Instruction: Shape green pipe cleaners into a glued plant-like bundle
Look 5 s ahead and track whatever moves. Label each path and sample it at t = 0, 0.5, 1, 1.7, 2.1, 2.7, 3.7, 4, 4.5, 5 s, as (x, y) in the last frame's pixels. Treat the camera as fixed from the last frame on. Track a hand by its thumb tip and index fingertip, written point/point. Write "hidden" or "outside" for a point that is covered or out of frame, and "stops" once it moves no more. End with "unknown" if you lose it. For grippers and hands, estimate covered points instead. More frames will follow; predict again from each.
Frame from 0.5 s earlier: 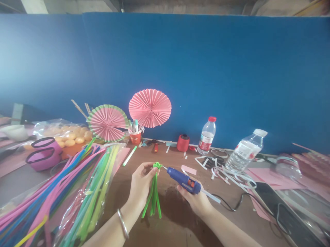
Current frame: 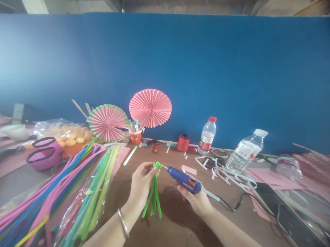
right hand: (180, 185)/(180, 187) (179, 185)/(183, 189) (179, 185)/(183, 188) (179, 185)/(183, 190) (179, 184)/(185, 193) (179, 185)/(184, 192) (181, 183)/(180, 188) stops

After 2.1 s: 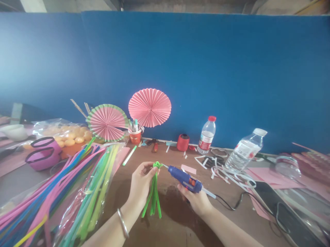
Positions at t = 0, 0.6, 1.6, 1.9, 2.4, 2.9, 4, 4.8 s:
right hand: (179, 184)/(185, 192) (179, 185)/(183, 191) (181, 182)/(180, 187) (181, 183)/(180, 187) (180, 190)/(181, 187) (181, 187)/(182, 187) (181, 189)/(180, 185) (181, 185)/(181, 185)

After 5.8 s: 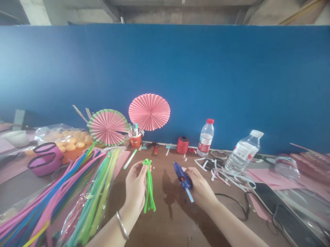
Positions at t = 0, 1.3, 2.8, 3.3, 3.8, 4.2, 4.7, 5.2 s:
green pipe cleaner bundle: (150, 185) (170, 210) (168, 209) stops
blue hot glue gun: (183, 178) (175, 176) stops
left hand: (147, 165)/(145, 163) (175, 186)/(173, 182) (174, 185)/(173, 183) (175, 186)/(174, 184) (174, 185)/(174, 183) (174, 184)/(173, 182) (175, 184)/(174, 184) (175, 184)/(174, 184)
right hand: (187, 182)/(183, 177) (182, 186)/(180, 187) (178, 185)/(182, 187) (178, 186)/(182, 188) (179, 184)/(182, 187) (179, 183)/(182, 186) (181, 183)/(182, 187) (181, 185)/(183, 188)

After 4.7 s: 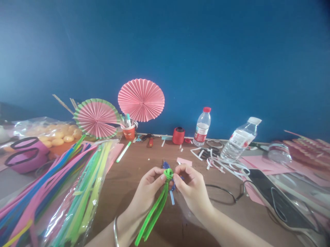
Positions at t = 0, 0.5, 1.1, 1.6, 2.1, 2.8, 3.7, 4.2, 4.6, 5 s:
left hand: (168, 176)/(167, 175) (169, 176)/(167, 176) (171, 178)/(168, 177) (173, 178)/(168, 179) (172, 178)/(168, 179) (171, 178)/(168, 180) (171, 179)/(168, 181) (170, 179)/(168, 181) (171, 181)/(170, 178) (171, 182)/(169, 177)
right hand: (174, 175)/(176, 178) (175, 176)/(177, 179) (175, 177)/(176, 180) (175, 178)/(175, 181) (175, 179)/(176, 182) (175, 180)/(176, 182) (174, 180)/(176, 182) (175, 180)/(175, 182) (175, 182)/(177, 183) (176, 183)/(177, 184)

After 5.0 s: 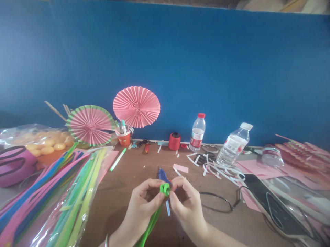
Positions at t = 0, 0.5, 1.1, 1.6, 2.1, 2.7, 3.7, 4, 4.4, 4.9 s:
green pipe cleaner bundle: (156, 214) (156, 215) (155, 211) (152, 206) (152, 206) (157, 213) (155, 215) (156, 215) (156, 215) (154, 212)
left hand: (166, 193)/(164, 188) (167, 193)/(165, 188) (166, 190)/(163, 187) (162, 183)/(162, 182) (160, 182)/(161, 179) (165, 190)/(162, 184) (167, 193)/(164, 186) (167, 193)/(165, 187) (167, 192)/(165, 187) (166, 188)/(166, 185)
right hand: (171, 193)/(173, 195) (171, 192)/(173, 195) (172, 188)/(173, 192) (176, 184)/(171, 181) (171, 182)/(169, 181) (171, 190)/(172, 187) (171, 192)/(173, 194) (171, 192)/(174, 194) (171, 191)/(173, 193) (168, 187)/(174, 189)

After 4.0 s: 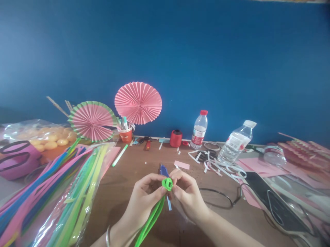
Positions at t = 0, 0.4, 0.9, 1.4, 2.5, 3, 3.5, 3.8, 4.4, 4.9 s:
green pipe cleaner bundle: (157, 209) (157, 208) (155, 206) (153, 205) stops
left hand: (169, 188)/(166, 182) (168, 187)/(166, 182) (168, 183)/(168, 181) (170, 182)/(170, 182) (167, 179)/(167, 182) (167, 180)/(167, 183) (166, 179)/(169, 180) (166, 180)/(167, 180) (167, 183)/(167, 183) (168, 184)/(168, 182)
right hand: (172, 187)/(175, 189) (172, 186)/(175, 188) (169, 182)/(175, 184) (170, 180)/(173, 182) (171, 183)/(169, 183) (172, 182)/(168, 182) (174, 184)/(170, 181) stops

